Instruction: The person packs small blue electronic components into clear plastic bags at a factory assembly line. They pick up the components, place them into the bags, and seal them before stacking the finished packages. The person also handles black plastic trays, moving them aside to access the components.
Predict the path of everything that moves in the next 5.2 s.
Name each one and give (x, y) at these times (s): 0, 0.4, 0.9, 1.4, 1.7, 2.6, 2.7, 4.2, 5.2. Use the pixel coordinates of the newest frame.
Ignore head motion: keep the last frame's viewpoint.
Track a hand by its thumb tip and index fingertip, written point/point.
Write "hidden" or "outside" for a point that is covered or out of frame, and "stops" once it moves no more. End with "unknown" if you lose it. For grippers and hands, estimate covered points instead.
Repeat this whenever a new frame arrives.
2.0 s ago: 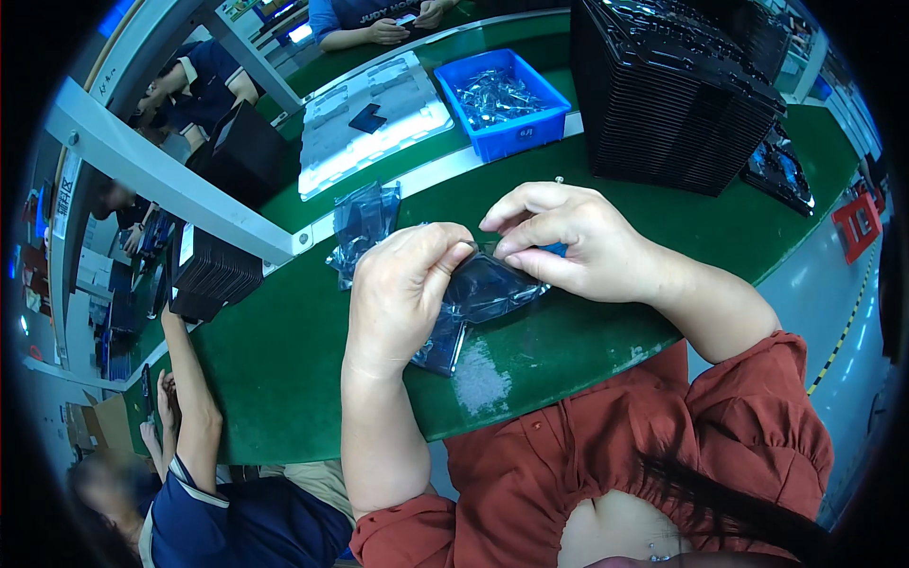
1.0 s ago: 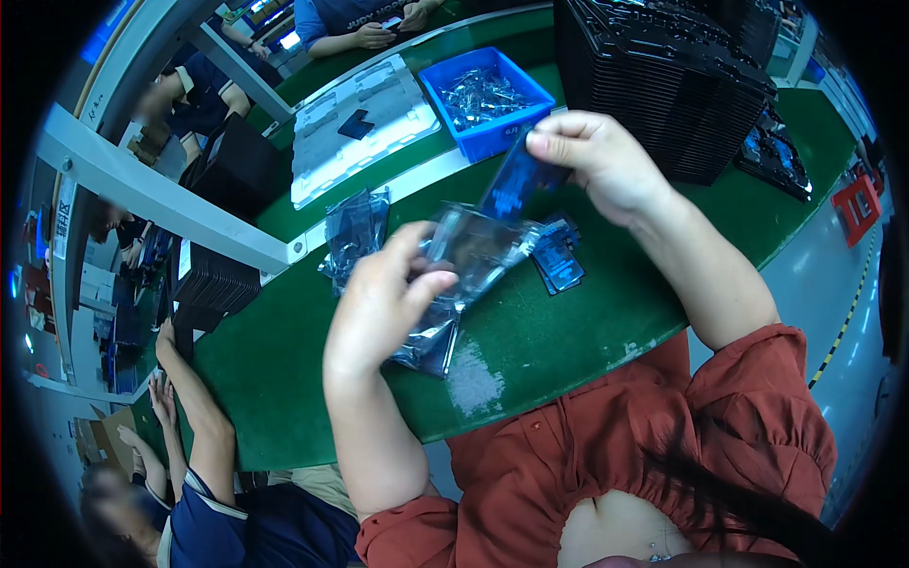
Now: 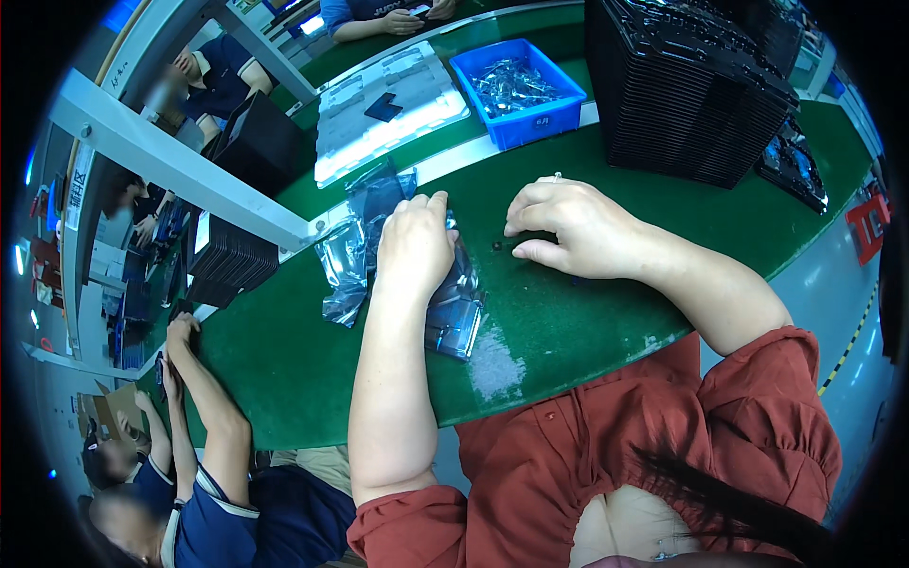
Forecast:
silvery anti-static bag: (454, 270) (468, 237) (520, 278) (527, 310) (507, 305) (514, 329) (471, 285) (509, 260) (358, 253)
blue L-shaped circuit board: hidden (479, 237) (524, 275) (528, 310) (509, 304) (512, 329) (461, 285) (516, 215) hidden
left hand: (447, 229)/(443, 200) (407, 189)/(417, 186) (511, 239)/(504, 235) (534, 266)/(525, 272) (507, 255)/(500, 261) (518, 261)/(512, 274) (456, 215)/(463, 232) (479, 208)/(484, 204) (465, 295)/(463, 275)
right hand: (522, 252)/(518, 233) (505, 275)/(497, 224) (513, 266)/(526, 238) (549, 269)/(557, 258) (549, 266)/(555, 254) (580, 346)/(595, 332) (584, 397)/(594, 387) (538, 194)/(537, 196) (525, 259)/(525, 251)

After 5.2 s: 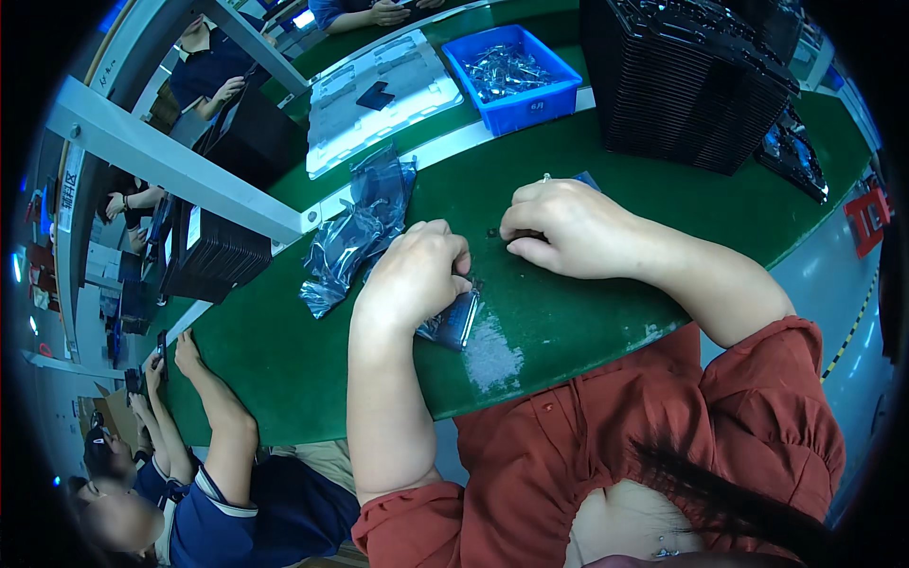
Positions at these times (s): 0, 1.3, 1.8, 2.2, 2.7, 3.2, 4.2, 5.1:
silvery anti-static bag: (450, 315) (530, 326) (491, 271) (482, 257) (501, 252) (531, 236) (519, 243) (369, 210)
blue L-shaped circuit board: hidden hidden (485, 264) (488, 242) (500, 242) (525, 229) (507, 208) (572, 223)
left hand: (459, 284)/(456, 263) (533, 283)/(525, 284) (459, 193)/(466, 206) (441, 186)/(452, 195) (456, 186)/(463, 169) (504, 224)/(506, 208) (512, 224)/(489, 170) (338, 216)/(310, 207)
right hand: (520, 245)/(519, 238) (561, 312)/(584, 294) (573, 367)/(595, 348) (519, 57)/(504, 47) (511, 207)/(521, 224) (518, 194)/(526, 214) (528, 190)/(531, 193) (562, 162)/(565, 155)

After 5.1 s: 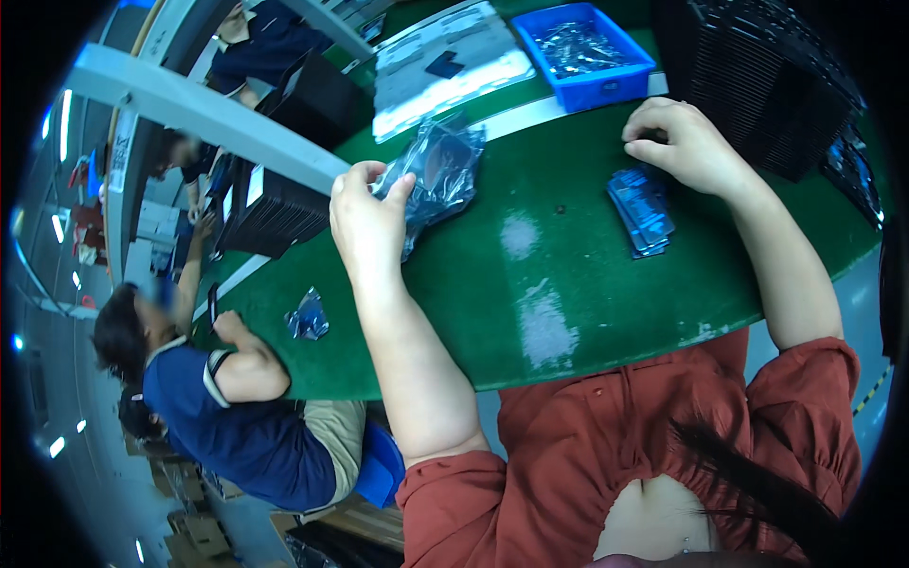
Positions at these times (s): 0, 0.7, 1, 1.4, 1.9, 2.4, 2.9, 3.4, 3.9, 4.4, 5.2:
silvery anti-static bag: (307, 315) (307, 315) (320, 310) (571, 234) (604, 279) (586, 313) (572, 234) (574, 228) (605, 212) stops
blue L-shaped circuit board: hidden hidden hidden (540, 239) (588, 283) (576, 313) (562, 235) (567, 231) (586, 218) (578, 210) (578, 215)
left hand: (405, 181)/(376, 171) (288, 289)/(285, 276) (296, 296)/(295, 299) (514, 198)/(518, 199) (590, 229)/(580, 233) (596, 246)/(590, 259) (535, 185)/(540, 200) (533, 180)/(537, 190) (579, 215)/(590, 176) (584, 225)/(578, 219) (582, 218)/(580, 209)
right hand: (633, 147)/(636, 139) (626, 173)/(623, 157) (622, 188)/(618, 173) (609, 210)/(599, 181) (603, 247)/(610, 243) (636, 288)/(648, 273) (597, 62)/(586, 49) (581, 213)/(584, 223) (591, 180)/(593, 200) (597, 180)/(602, 181) (603, 195)/(606, 212)

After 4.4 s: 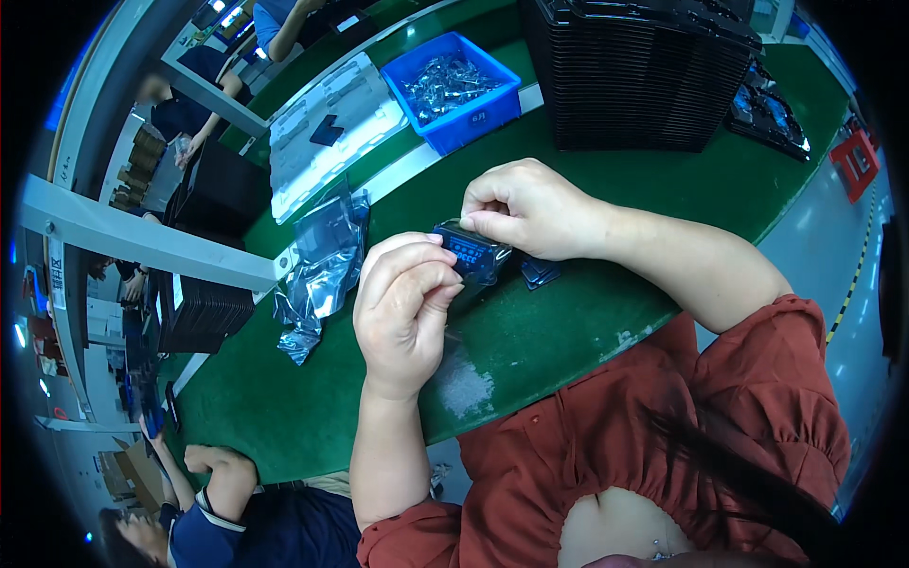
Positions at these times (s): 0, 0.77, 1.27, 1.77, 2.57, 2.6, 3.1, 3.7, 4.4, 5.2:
silvery anti-static bag: (472, 260) (472, 264) (462, 271) (477, 273) (324, 253) (323, 253) hidden hidden hidden hidden
bunch of empty anti-static bags: (321, 270) (321, 270) (321, 270) (321, 270) (321, 270) (321, 270) (346, 263) (329, 306) (355, 324) (382, 359)
blue L-shaped circuit board: (467, 254) (468, 260) (455, 255) (466, 251) (521, 246) stops
left hand: (462, 280)/(451, 277) (461, 270)/(453, 265) (457, 287)/(446, 282) (467, 281)/(453, 264) (297, 273)/(277, 258) (304, 272)/(281, 257) (366, 290)/(331, 259) (359, 291)/(291, 262) (345, 309)/(335, 314) (383, 326)/(347, 310)
right hand: (471, 225)/(480, 222) (479, 240)/(489, 254) (474, 229)/(474, 223) (472, 235)/(483, 240) (504, 199)/(496, 175) (504, 202)/(495, 177) (402, 229)/(359, 188) (359, 277)/(335, 281) (370, 238)/(337, 195) (347, 315)/(345, 319)

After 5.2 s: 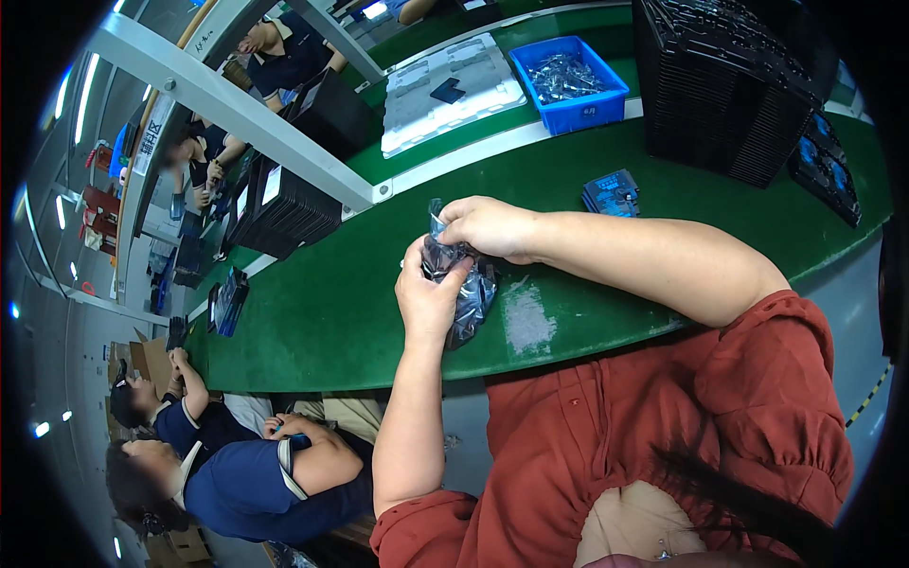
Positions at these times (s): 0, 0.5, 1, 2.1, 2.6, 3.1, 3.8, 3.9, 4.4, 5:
bunch of empty anti-static bags: (460, 284) (368, 357) outside hidden hidden hidden hidden hidden hidden hidden
blue L-shaped circuit board: (612, 195) (612, 195) (612, 195) (612, 195) (611, 217) (614, 226) (632, 192) (662, 122) outside outside
left hand: (466, 261)/(437, 239) (349, 332)/(335, 323) outside (383, 500)/(380, 489) (505, 314)/(522, 297) (517, 188)/(525, 184) (512, 196)/(518, 193) (506, 197)/(514, 195) (504, 199)/(512, 196) (498, 200)/(502, 199)
right hand: (440, 239)/(435, 244) (492, 276)/(486, 266) (524, 320)/(507, 309) (575, 303)/(554, 292) (632, 246)/(587, 175) (628, 251)/(588, 186) (641, 227)/(592, 151) (669, 169)/(611, 78) (737, 42)/outside (745, 27)/outside

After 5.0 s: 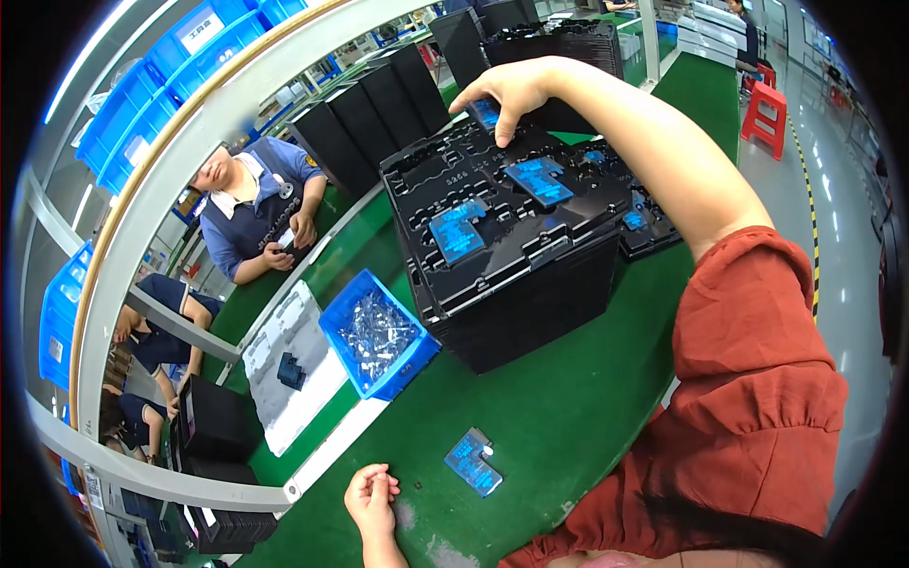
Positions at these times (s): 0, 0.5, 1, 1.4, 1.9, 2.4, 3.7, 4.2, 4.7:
blue L-shaped circuit board: (459, 231) (459, 231) (459, 231) (459, 231) (466, 204) (655, 184) (620, 208) stops
blue L-shaped circuit board: (540, 180) (540, 180) (540, 180) (546, 175) (553, 170) (705, 168) (669, 193) stops
blue L-shaped circuit board: (484, 112) (478, 135) (478, 135) (478, 135) (504, 130) (647, 110) (630, 146) stops
blue L-shaped circuit board: (430, 171) (413, 169) (417, 171) (416, 164) (438, 154) (592, 125) (588, 158) stops
black plastic tray: (497, 192) (497, 192) (497, 192) (497, 192) (499, 173) (650, 154) (630, 186) stops
right hand: (510, 144)/(455, 105) (426, 187)/(391, 156) (429, 199)/(399, 161) (471, 245)/(433, 207) (590, 167)/(591, 162) (726, 165)/(711, 153) (694, 189)/(688, 181) (697, 192)/(690, 184) (609, 45)/(597, 29)

